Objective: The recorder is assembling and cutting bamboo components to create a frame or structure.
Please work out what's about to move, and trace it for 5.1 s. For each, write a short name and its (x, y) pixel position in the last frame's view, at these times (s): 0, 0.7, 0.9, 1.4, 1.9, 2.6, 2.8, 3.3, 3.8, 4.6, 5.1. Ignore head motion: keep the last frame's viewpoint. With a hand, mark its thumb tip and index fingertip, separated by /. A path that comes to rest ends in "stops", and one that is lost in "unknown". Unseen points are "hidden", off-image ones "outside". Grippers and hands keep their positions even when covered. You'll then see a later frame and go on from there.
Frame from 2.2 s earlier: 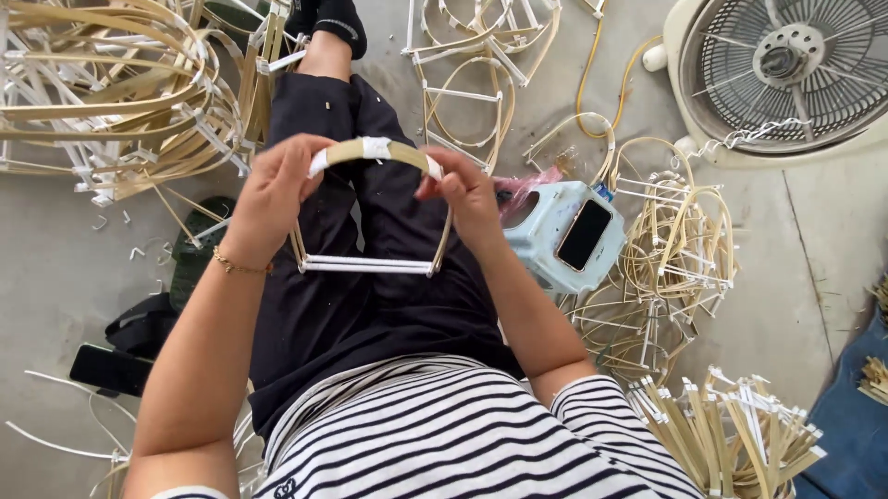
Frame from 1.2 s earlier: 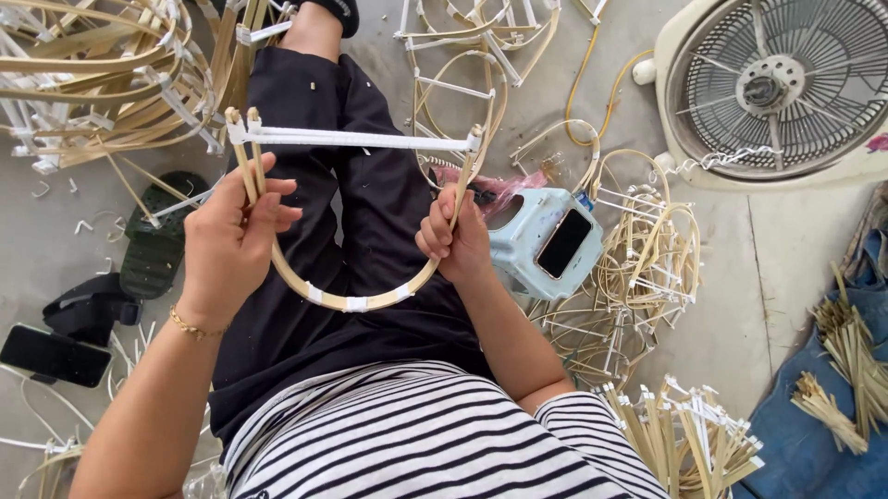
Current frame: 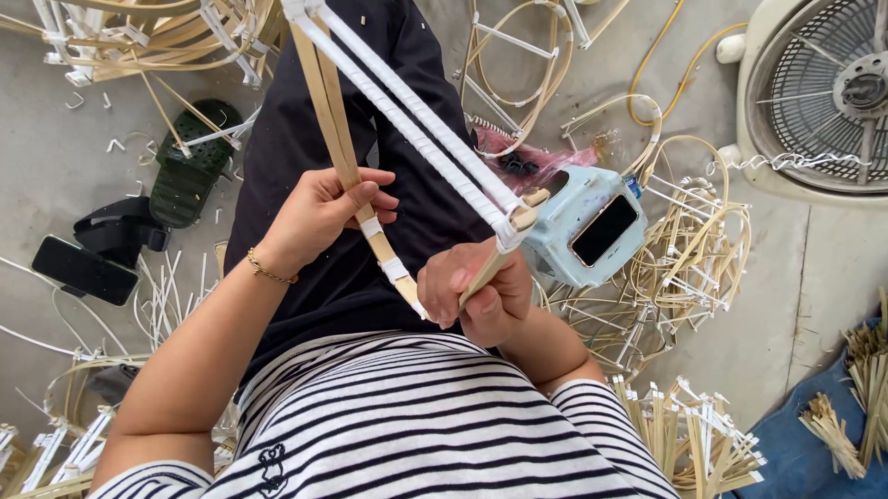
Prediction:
U-shaped bamboo frame with white crossbar: (402, 187) (378, 205) (363, 179) (328, 239) (323, 247) (372, 202) (270, 213) (122, 228) (232, 221) (301, 237) (312, 335)
red-handled pruning shears: hidden hidden hidden hidden (470, 149) (470, 149) (470, 149) (470, 149) (470, 149) (499, 203) (460, 233)
light blue plastic stool: (586, 226) (586, 226) (586, 226) (586, 226) (586, 226) (586, 226) (586, 226) (580, 200) (587, 220) stops
black smartphone with gold edge: (604, 230) (604, 230) (604, 230) (604, 230) (604, 230) (604, 230) (604, 230) (602, 205) (613, 225) stops
left hand: (371, 183)/(388, 180) (321, 110)/(335, 91) (284, 85)/(299, 65) (413, 253)/(446, 225) (420, 287)/(423, 269) (341, 165)/(359, 133) unknown
right hand: (486, 297)/(460, 280) (452, 308)/(430, 291) (472, 251)/(459, 230) (450, 231)/(454, 258) (443, 283)/(457, 306) (453, 184)/(479, 171) (452, 191)/(479, 177) (581, 198)/(625, 215) (476, 185)/(529, 167) (492, 215)/(504, 229) (473, 308)/(454, 224)

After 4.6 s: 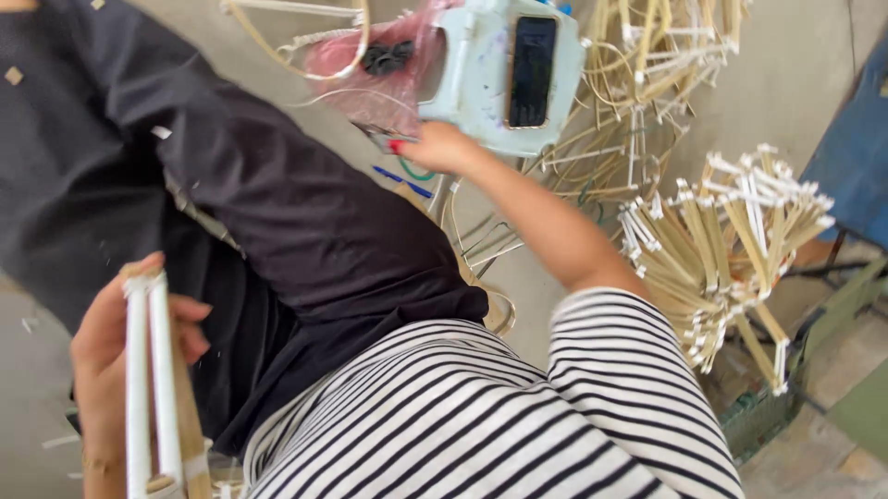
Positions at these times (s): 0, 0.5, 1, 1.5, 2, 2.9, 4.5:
U-shaped bamboo frame with white crossbar: (160, 388) (224, 485) (268, 472) (256, 464) (237, 451) (191, 433) hidden
red-handled pruning shears: (393, 143) (296, 298) (269, 323) (273, 310) (280, 278) (159, 249) hidden
left hand: (162, 315)/(154, 265) (197, 335)/(218, 292) (220, 328)/(235, 302) (225, 314)/(243, 297) (226, 302)/(242, 291) (215, 320)/(215, 268) unknown
right hand: (399, 154)/(425, 155) (390, 326)/(312, 258) (374, 341)/(287, 269) (374, 335)/(293, 267) (350, 280)/(320, 248) (272, 314)/(214, 253) (346, 98)/(338, 75)

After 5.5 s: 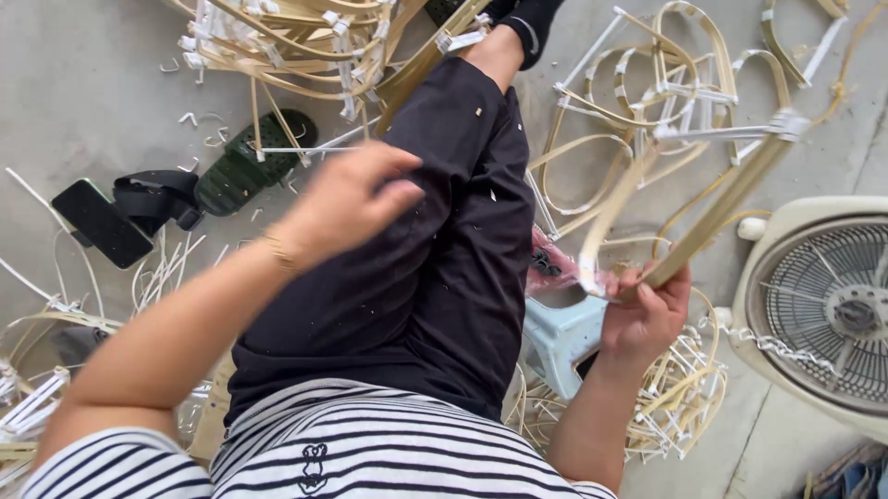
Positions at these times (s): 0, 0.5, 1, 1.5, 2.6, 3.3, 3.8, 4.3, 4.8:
U-shaped bamboo frame with white crossbar: (680, 201) (537, 206) (579, 234) (548, 238) (490, 243) (496, 209) (469, 265) (459, 299) (486, 285)
left hand: (410, 190)/(407, 159) (462, 226)/(476, 203) (464, 265)/(486, 209) (469, 288)/(470, 189) (476, 218)/(476, 196) (464, 332)/(428, 318) (429, 201)/(435, 177) (425, 186)/(426, 183) (443, 249)/(448, 177)
right hand: (641, 284)/(669, 248) (540, 385)/(515, 361) (601, 300)/(621, 260) (610, 298)/(592, 297) (544, 258)/(553, 230) (636, 246)/(584, 214) (607, 290)/(580, 260) (529, 404)/(514, 347) (650, 273)/(623, 235)

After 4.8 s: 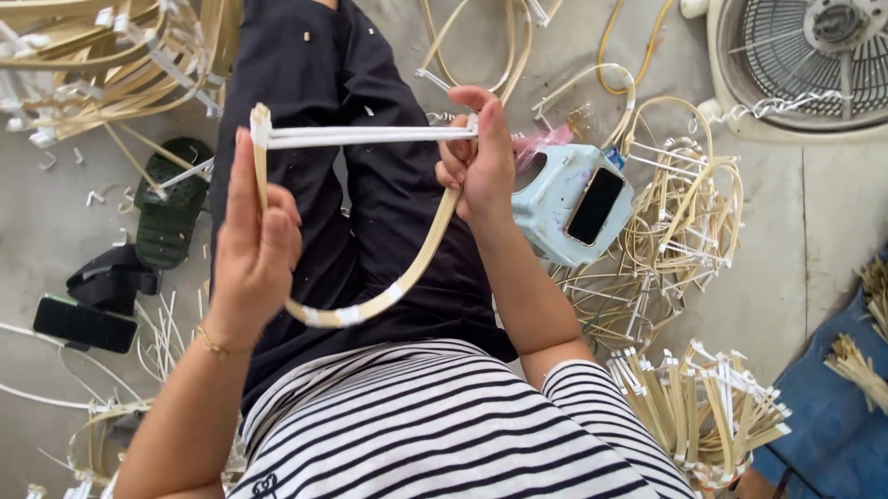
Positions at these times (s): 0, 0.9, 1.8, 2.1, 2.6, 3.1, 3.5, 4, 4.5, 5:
U-shaped bamboo frame with white crossbar: (469, 49) (469, 49) (438, 190) (368, 138) (371, 143) (417, 132) (362, 141) (311, 146) (348, 149) (359, 136)
small black and red cloth pad: hidden hidden hidden hidden hidden hidden hidden (477, 150) (443, 95) (336, 145)
left hand: (275, 205)/(239, 137) (152, 106)/(76, 51) (350, 100)/(346, 45) (263, 122)/(276, 98) (279, 156)/(287, 128) (243, 165)/(222, 129) (263, 149)/(234, 112) (298, 153)/(302, 126) (337, 137)/(344, 112) (338, 187)/(354, 160)
right hand: (497, 107)/(457, 89) (433, 99)/(437, 93) (501, 74)/(454, 58) (495, 142)/(437, 118) (413, 223)/(416, 163) (461, 141)/(466, 101) (481, 129)/(481, 84) (476, 156)/(485, 141) (440, 107)/(440, 72) (337, 127)/(356, 71)

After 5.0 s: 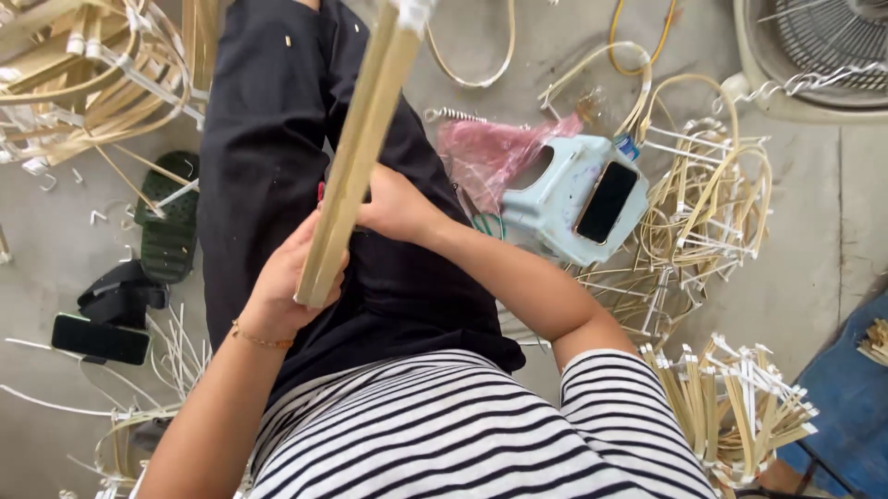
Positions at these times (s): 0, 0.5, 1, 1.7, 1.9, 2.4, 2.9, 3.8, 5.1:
U-shaped bamboo frame with white crossbar: (361, 152) (260, 120) (443, 170) (404, 171) (387, 169) (362, 171) (383, 212) (348, 228) (350, 190)
small black and red cloth pad: (327, 194) (385, 209) (364, 201) (370, 139) (383, 140) (413, 142) (441, 143) (478, 142) (478, 142)
left hand: (332, 236)/(349, 203) (235, 208)/(196, 151) (342, 256)/(354, 212) (336, 257)/(355, 210) (338, 264)/(357, 215) (333, 242)/(354, 215) (273, 201)/(284, 182) (315, 231)/(300, 179) (299, 292)/(242, 243)
right hand: (329, 173)/(346, 115) (369, 215)/(348, 168) (347, 203)/(352, 193) (367, 141)/(387, 116) (384, 121)/(384, 115) (382, 131)/(390, 112) (416, 156)/(424, 124) (406, 233)/(402, 174) (484, 135)/(452, 161)

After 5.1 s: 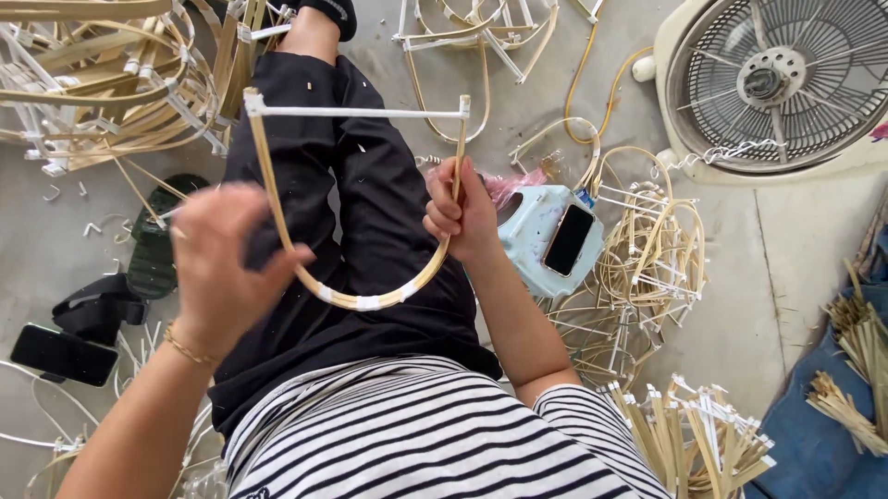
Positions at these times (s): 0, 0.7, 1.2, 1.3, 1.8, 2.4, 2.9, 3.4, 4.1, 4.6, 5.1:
U-shaped bamboo frame with white crossbar: (361, 201) (331, 232) (309, 237) (310, 239) (64, 213) hidden hidden hidden hidden hidden hidden
U-shaped bamboo frame with white crossbar: (447, 83) (447, 83) (447, 83) (447, 83) (447, 83) (447, 83) (439, 97) (380, 83) (329, 231) (335, 205) (308, 201)
left hand: (322, 263)/(286, 213) (238, 189)/(222, 158) (252, 199)/(240, 159) (257, 203)/(250, 166) (44, 214)/(43, 205) (289, 185)/(253, 138) (290, 188)/(267, 157) (304, 183)/(281, 140) (259, 228)/(280, 225) (235, 200)/(262, 191) (245, 206)/(253, 175)
right hand: (472, 162)/(446, 181) (403, 260)/(402, 245) (370, 303)/(350, 282) (371, 293)/(347, 273) (414, 182)/(417, 142) (431, 164)/(435, 152) (413, 161)/(419, 148) (458, 129)/(474, 79) (400, 241)/(386, 199) (346, 316)/(306, 316) (385, 299)/(345, 226)

